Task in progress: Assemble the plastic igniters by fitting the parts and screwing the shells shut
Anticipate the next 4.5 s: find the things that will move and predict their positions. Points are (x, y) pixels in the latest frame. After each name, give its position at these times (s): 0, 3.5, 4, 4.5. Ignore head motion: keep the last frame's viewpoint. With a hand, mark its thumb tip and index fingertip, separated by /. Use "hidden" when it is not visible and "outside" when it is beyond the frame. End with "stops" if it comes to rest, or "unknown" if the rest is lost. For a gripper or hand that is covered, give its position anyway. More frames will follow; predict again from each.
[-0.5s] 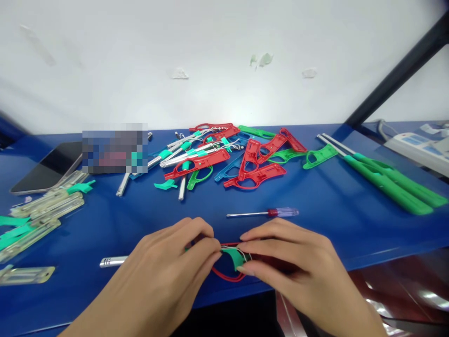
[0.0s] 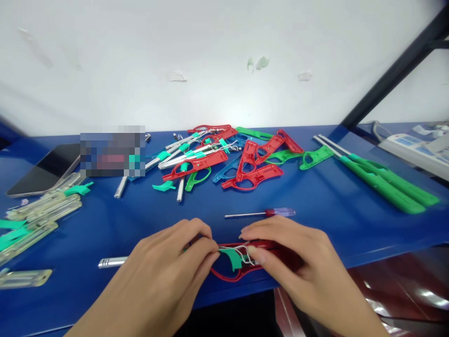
red igniter shell with metal tube and green trigger: (226, 258) (199, 269) stops
left hand: (213, 249)/(218, 260) outside (139, 218)/(137, 221) (155, 195)/(176, 214)

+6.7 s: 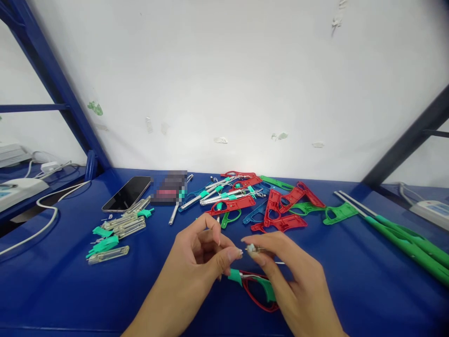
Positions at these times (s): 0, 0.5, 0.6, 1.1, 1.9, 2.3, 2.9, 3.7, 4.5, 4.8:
red igniter shell with metal tube and green trigger: (255, 286) (255, 286) (255, 286) (255, 286) (265, 281) (285, 291) (288, 288) (287, 290) stops
clear plastic fuel tank: (261, 251) (256, 256) (256, 257) (243, 268) (315, 269) (323, 288) (322, 286) (319, 284) (310, 284) (309, 284)
left hand: (245, 243)/(215, 246) (243, 247)/(211, 250) (243, 249)/(209, 253) (237, 261)/(217, 271) (247, 262)/(260, 269) (271, 270)/(277, 288) (270, 264)/(278, 281) (267, 274)/(283, 279) (270, 276)/(288, 282) (271, 275)/(288, 280)
right hand: (254, 247)/(244, 248) (251, 252)/(238, 252) (250, 253)/(237, 252) (245, 265)/(228, 262) (309, 264)/(294, 259) (301, 274)/(296, 273) (305, 274)/(298, 280) (299, 270)/(292, 277) (291, 278)/(287, 280) (290, 279)/(286, 277)

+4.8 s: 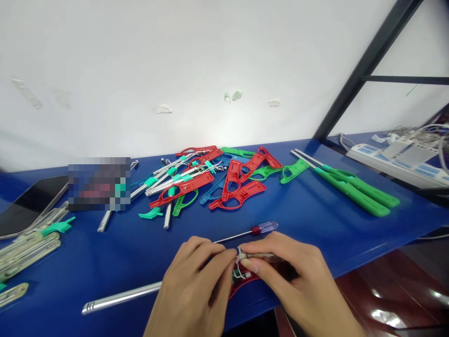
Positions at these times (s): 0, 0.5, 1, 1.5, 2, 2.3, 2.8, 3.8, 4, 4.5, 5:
red igniter shell with metal tube and green trigger: (237, 276) (236, 277) (236, 279) (236, 279) (236, 278) (236, 277) (235, 281) (224, 278) (226, 278) (223, 277) (223, 275)
left hand: (225, 258)/(241, 258) (225, 257)/(238, 264) (226, 259)/(238, 268) (226, 261)/(238, 271) (226, 257)/(240, 264) (224, 257)/(237, 262) (224, 262)/(241, 268) (214, 274)/(227, 254) (222, 289)/(224, 260) (217, 286)/(224, 259) (217, 287)/(223, 261)

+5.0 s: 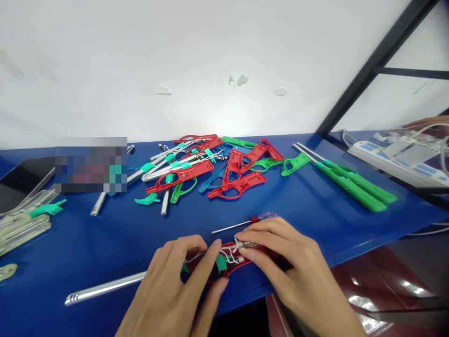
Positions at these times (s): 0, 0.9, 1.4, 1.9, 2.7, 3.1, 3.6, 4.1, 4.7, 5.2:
left hand: (214, 274)/(221, 248) (212, 271)/(231, 252) (211, 273)/(231, 252) (214, 273)/(233, 253) (212, 273)/(231, 255) (217, 274)/(223, 245) (213, 280)/(222, 246) (210, 273)/(216, 260) (207, 276)/(220, 262) (205, 278)/(219, 262)
right hand: (243, 247)/(235, 243) (248, 243)/(233, 247) (251, 242)/(231, 248) (246, 241)/(233, 248) (247, 241)/(235, 248) (246, 241)/(239, 248) stops

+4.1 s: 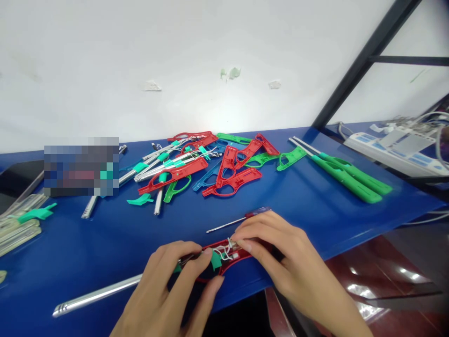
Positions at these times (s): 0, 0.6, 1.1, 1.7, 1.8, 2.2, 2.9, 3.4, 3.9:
left hand: (204, 272)/(210, 258) (201, 274)/(214, 260) (199, 276)/(213, 260) (203, 278)/(210, 256) (203, 276)/(210, 256) (202, 274)/(213, 255) (201, 273)/(226, 254) stops
right hand: (239, 239)/(234, 250) (239, 239)/(233, 248) (239, 238)/(234, 248) (241, 237)/(230, 243) (243, 236)/(229, 239) (241, 238)/(231, 240) (240, 238)/(232, 245) (240, 238)/(234, 246) (241, 235)/(231, 234)

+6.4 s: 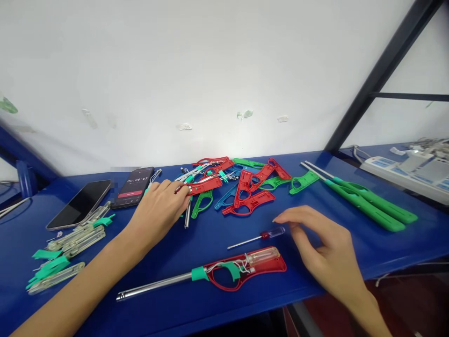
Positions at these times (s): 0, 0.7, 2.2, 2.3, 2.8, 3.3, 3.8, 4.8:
red igniter shell with metal tube and green trigger: (222, 271) (227, 280) (218, 270) (218, 270) (216, 275) (218, 279) (218, 273) (220, 272)
red shell cover with green switch: (202, 186) (249, 262) (273, 234) (272, 233) (252, 260) (239, 267) (237, 262) (238, 262)
left hand: (189, 201)/(186, 195) (222, 253)/(236, 253) (190, 287)/(197, 256) (198, 283)/(204, 256) (184, 279)/(197, 247) (190, 271)/(202, 264) (190, 270)/(203, 260) (190, 274)/(207, 262)
right hand: (291, 222)/(276, 225) (267, 273)/(253, 244) (271, 239)/(265, 227) (271, 240)/(266, 228) (257, 267)/(246, 246) (245, 276)/(234, 253) (243, 270)/(233, 248) (244, 271)/(231, 250)

